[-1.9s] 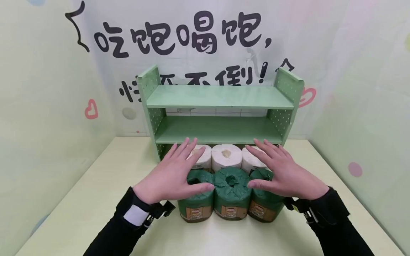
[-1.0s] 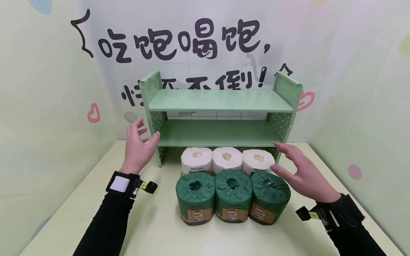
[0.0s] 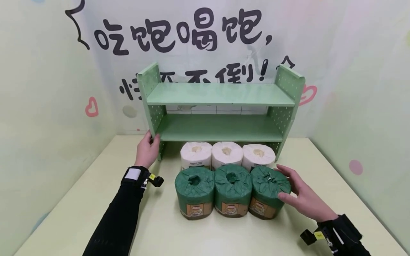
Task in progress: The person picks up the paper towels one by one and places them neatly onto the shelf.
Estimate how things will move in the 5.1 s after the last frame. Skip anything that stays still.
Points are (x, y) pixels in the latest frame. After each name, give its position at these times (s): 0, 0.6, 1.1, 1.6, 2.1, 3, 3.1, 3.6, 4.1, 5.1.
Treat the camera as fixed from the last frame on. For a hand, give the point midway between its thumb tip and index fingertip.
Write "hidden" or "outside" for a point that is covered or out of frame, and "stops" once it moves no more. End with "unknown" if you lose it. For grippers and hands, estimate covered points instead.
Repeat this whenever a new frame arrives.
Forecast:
green-wrapped paper roll: (269, 193) (269, 191) (269, 191) (270, 191) (272, 191) (282, 181) (283, 178) (281, 159) (271, 140) (263, 128)
right hand: (270, 178) (267, 188) (267, 188) (267, 187) (269, 186) (283, 175) (285, 173) (282, 153) (272, 134) (264, 124)

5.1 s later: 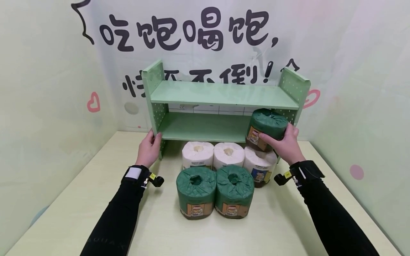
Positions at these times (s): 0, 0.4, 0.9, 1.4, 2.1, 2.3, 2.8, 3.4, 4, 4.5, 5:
right hand: (267, 126) (270, 126) (269, 129) (266, 130) (270, 134) (267, 135) (260, 143) (239, 168) (236, 182) (234, 185) (233, 185)

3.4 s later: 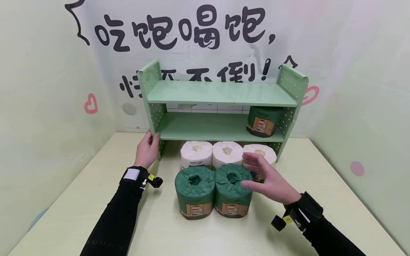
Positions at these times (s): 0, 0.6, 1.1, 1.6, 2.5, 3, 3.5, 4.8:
green-wrapped paper roll: (233, 191) (233, 191) (233, 190) (233, 191) (233, 191) (236, 191) (238, 191) (244, 178)
right hand: (237, 167) (234, 181) (232, 184) (231, 185) (230, 186) (233, 184) (235, 183) (242, 169)

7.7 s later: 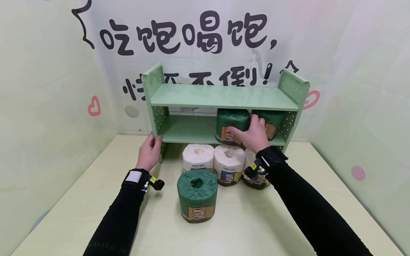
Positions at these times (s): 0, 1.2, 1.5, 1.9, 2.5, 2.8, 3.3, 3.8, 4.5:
right hand: (234, 121) (235, 121) (234, 121) (235, 122) (235, 131) (229, 142) (214, 168) (204, 183) (199, 186)

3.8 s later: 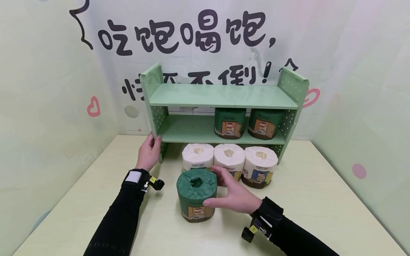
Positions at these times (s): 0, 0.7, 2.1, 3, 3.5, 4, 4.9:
green-wrapped paper roll: (197, 196) (197, 195) (198, 197) (198, 197) (198, 196) (196, 190) (195, 166)
right hand: (203, 182) (199, 185) (197, 190) (197, 189) (197, 187) (195, 181) (192, 158)

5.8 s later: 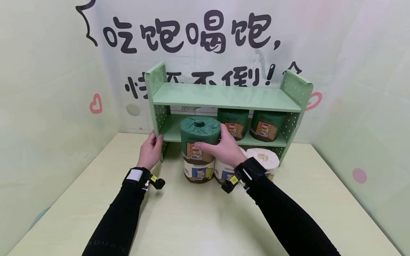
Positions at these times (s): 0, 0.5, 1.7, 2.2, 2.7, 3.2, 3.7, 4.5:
green-wrapped paper roll: (200, 140) (200, 135) (192, 125) (190, 123) stops
left hand: (156, 132) (156, 132) (155, 132) (156, 132) (156, 132) (156, 132) (153, 130) (179, 142)
right hand: (199, 133) (200, 127) (197, 123) (190, 126) (189, 127) (190, 128) (195, 131) (236, 132)

